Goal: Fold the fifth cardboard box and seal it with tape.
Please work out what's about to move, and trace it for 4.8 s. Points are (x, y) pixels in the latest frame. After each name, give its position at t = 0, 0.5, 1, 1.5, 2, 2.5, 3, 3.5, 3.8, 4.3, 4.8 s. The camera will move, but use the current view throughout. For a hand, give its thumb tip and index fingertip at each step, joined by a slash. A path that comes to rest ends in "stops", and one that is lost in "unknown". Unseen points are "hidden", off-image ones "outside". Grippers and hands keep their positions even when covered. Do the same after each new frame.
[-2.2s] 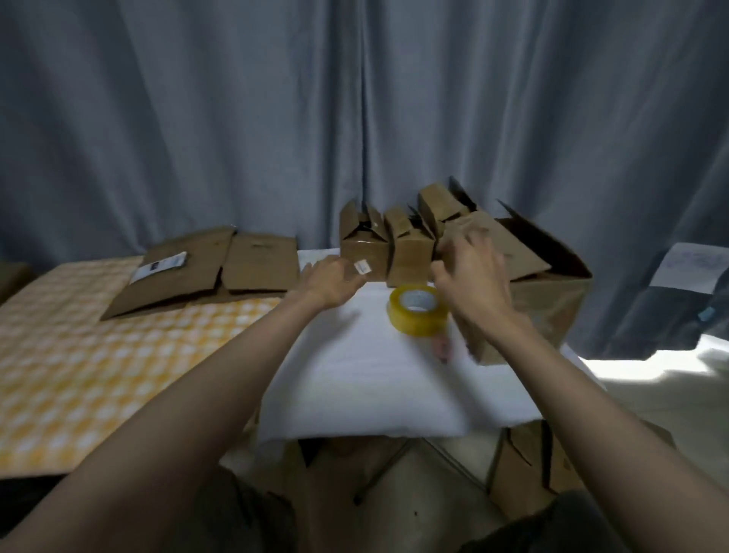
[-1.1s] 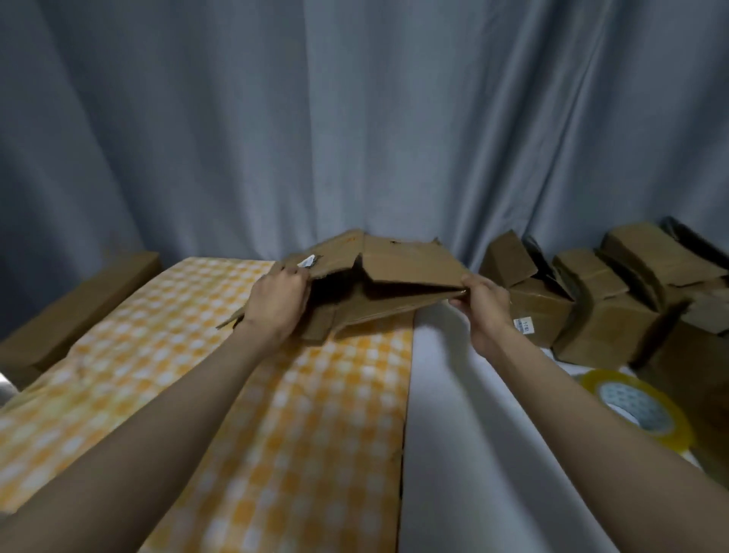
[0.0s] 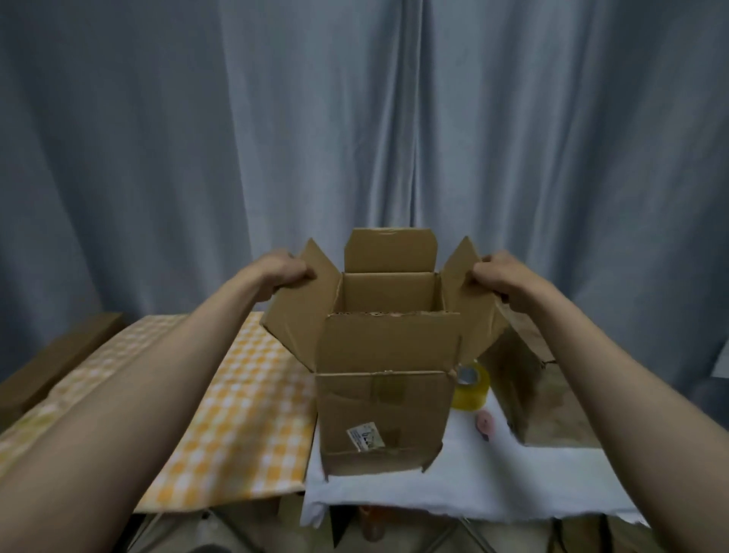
brown cardboard box with white shipping labels: (385, 371) (385, 364) (377, 367) (374, 363) (359, 363) (369, 365) (373, 368) (380, 367) (382, 365) (391, 351) (359, 357)
left hand: (317, 273)/(306, 280) (313, 276)/(307, 238) (369, 244)/(364, 262) (375, 268)/(358, 296) (350, 247)/(351, 282) (362, 330)/(357, 295) (372, 331)/(355, 300) (370, 271)/(371, 268) (375, 302)/(353, 286) (406, 283)/(394, 275) (350, 302)/(335, 295)
right hand: (476, 276)/(471, 283) (461, 280)/(468, 278) (456, 277)/(454, 282) (451, 266)/(453, 258) (407, 312)/(413, 301) (405, 306)/(428, 260) (368, 300)/(375, 277) (386, 304)/(396, 284) (406, 303)/(416, 301) (430, 301)/(420, 303) (386, 303)/(389, 300)

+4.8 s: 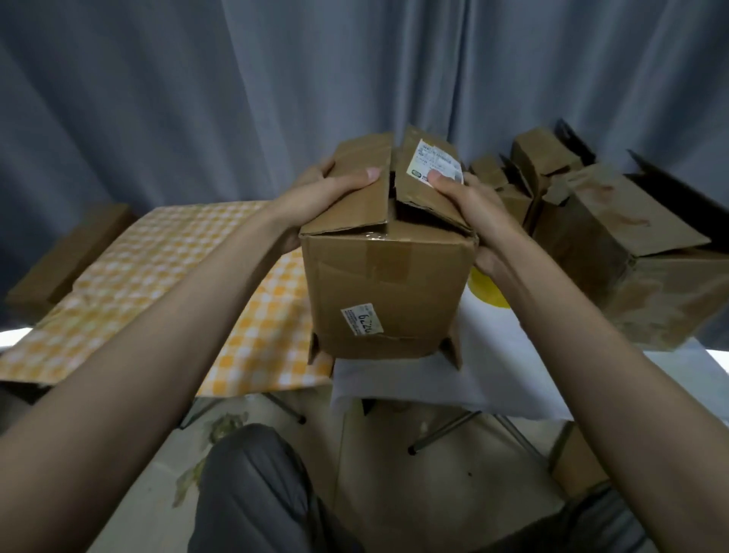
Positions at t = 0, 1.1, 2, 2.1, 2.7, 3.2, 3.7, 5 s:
brown cardboard box with white shipping labels: (390, 251) (396, 254) (399, 246) (399, 254) (397, 257) (398, 252) (398, 262) (377, 269)
yellow roll of packing tape: (489, 286) (489, 286) (489, 286) (489, 286) (489, 286) (489, 286) (489, 286) (474, 190)
left hand: (377, 177)/(356, 168) (409, 187)/(377, 156) (383, 191)/(361, 165) (403, 201)/(379, 168) (337, 206)/(332, 192) (302, 332)/(312, 296) (407, 201)/(425, 185) (428, 209)/(438, 152)
right hand: (426, 179)/(429, 176) (450, 215)/(450, 205) (437, 199)/(441, 192) (438, 213)/(443, 208) (405, 216)/(411, 193) (413, 205)/(419, 185) (399, 229)/(411, 201) (449, 229)/(459, 189)

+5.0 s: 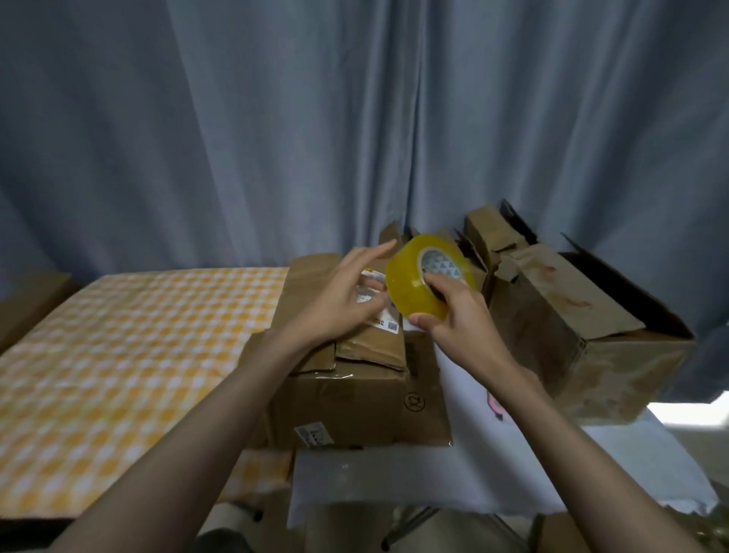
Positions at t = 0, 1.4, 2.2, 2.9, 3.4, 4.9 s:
yellow roll of packing tape: (431, 279) (435, 322) (414, 298) (422, 304) (407, 307) (273, 273)
left hand: (389, 296)/(395, 242) (321, 258)/(322, 259) (385, 287)/(382, 281) (379, 282)/(380, 285) (356, 274)/(350, 267) (314, 245)/(319, 240)
right hand: (410, 316)/(417, 276) (417, 285)/(437, 304) (404, 305)/(419, 295) (402, 293)/(423, 294) (372, 276)/(379, 284) (338, 265)/(326, 272)

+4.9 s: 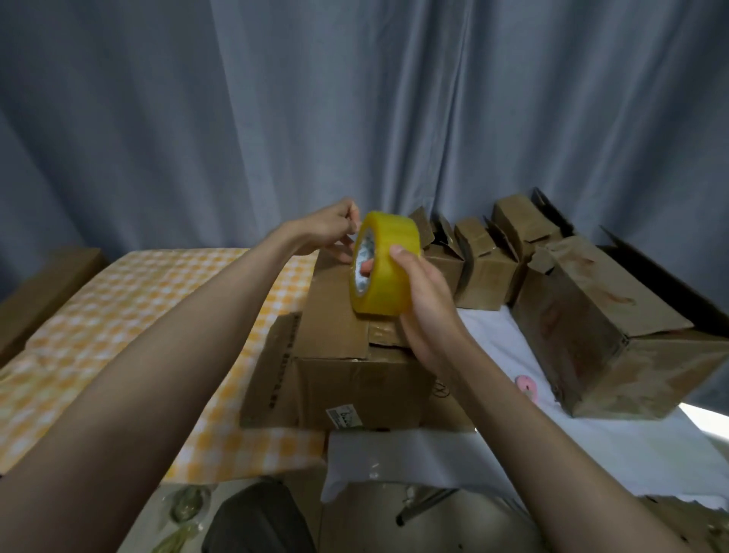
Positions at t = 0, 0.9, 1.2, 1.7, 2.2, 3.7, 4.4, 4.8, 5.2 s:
brown cardboard box with white shipping labels: (364, 348) (365, 353) (372, 351) (383, 353) (384, 349) (382, 359) (382, 361) (386, 357) (389, 361)
yellow roll of packing tape: (385, 263) (416, 288) (427, 280) (425, 265) (437, 259) (407, 272) (405, 273) (523, 381) (537, 430)
left hand: (351, 230)/(357, 224) (366, 244)/(362, 241) (358, 240)/(354, 240) (336, 242)/(337, 243) (354, 230)/(351, 233) (351, 256)/(328, 285) (354, 280)/(370, 261) (353, 278)/(363, 263) (362, 274)/(361, 261)
right hand: (388, 252)/(371, 258) (410, 289)/(427, 288) (436, 278)/(448, 280) (432, 272)/(438, 258) (445, 263)/(447, 245) (408, 284)/(416, 259) (399, 292)/(413, 265) (503, 353)/(516, 353) (494, 397)/(523, 383)

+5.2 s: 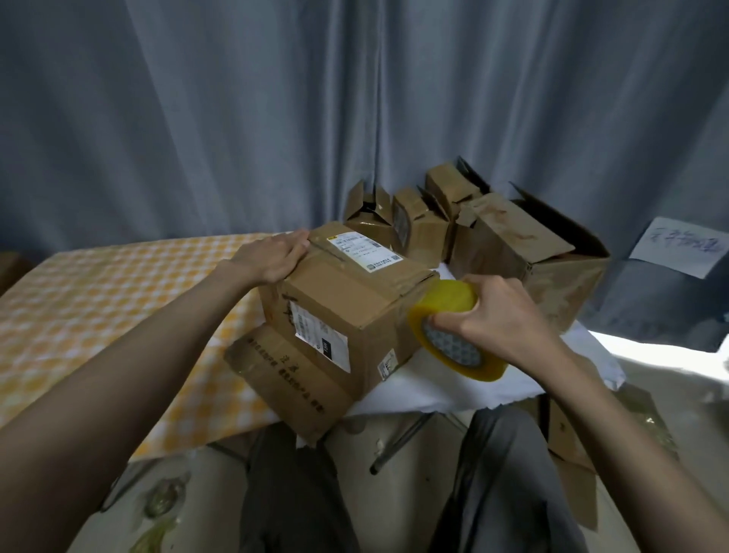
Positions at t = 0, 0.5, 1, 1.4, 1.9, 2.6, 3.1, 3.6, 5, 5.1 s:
brown cardboard box with white shipping labels: (342, 310) (347, 308) (306, 282) (310, 283) (314, 277) stops
yellow roll of packing tape: (458, 330) (433, 358) (374, 327) (380, 332) (380, 332) (380, 332) (377, 337) (382, 337) stops
small pink box cutter: (461, 321) (461, 321) (461, 321) (456, 320) (449, 318) (367, 278) (372, 283) (370, 286) (423, 326) (423, 326)
left hand: (309, 240)/(307, 230) (311, 242)/(306, 238) (366, 264)/(316, 233) (359, 277)/(325, 236) (348, 260)/(326, 236) (375, 314)/(364, 328) (384, 328)/(379, 354) (387, 323)/(381, 352) (387, 316)/(381, 348) (387, 317)/(383, 346)
right hand: (427, 316)/(450, 304) (414, 346)/(426, 334) (356, 313)/(368, 312) (463, 329)/(456, 330) (439, 318)/(452, 316) (366, 291)/(354, 277) (372, 297)/(360, 287) (370, 297)/(356, 286) (379, 278)/(373, 286) (362, 290)/(362, 299)

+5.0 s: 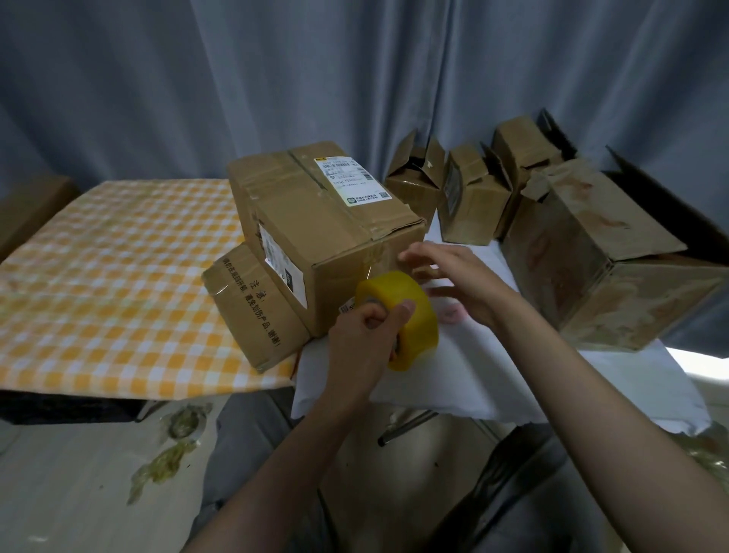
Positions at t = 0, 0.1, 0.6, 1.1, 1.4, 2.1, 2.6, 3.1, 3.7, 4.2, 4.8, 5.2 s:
yellow roll of packing tape: (396, 319) (397, 318) (412, 332) (420, 336) (435, 317) (432, 323) (446, 255) (426, 274) (450, 213) (429, 188) (434, 196) (447, 200)
left hand: (406, 300)/(394, 336) (407, 301)/(396, 335) (425, 309)/(396, 350) (386, 245)/(373, 203) (371, 256)/(376, 210) (433, 261)/(438, 265) (395, 198)/(398, 204) (263, 221)/(272, 223) (314, 251)/(315, 256) (305, 249)/(306, 261) (324, 252)/(320, 249) (355, 276)/(343, 209)
right hand: (406, 251)/(398, 260) (382, 264)/(382, 273) (392, 286)/(388, 284) (420, 287)/(412, 285) (437, 273)/(430, 271) (451, 267)/(465, 251) (443, 245)/(457, 255) (422, 268)/(413, 252) (457, 231)/(446, 179) (445, 192)/(424, 144) (454, 203)/(435, 156) (479, 207)/(485, 166)

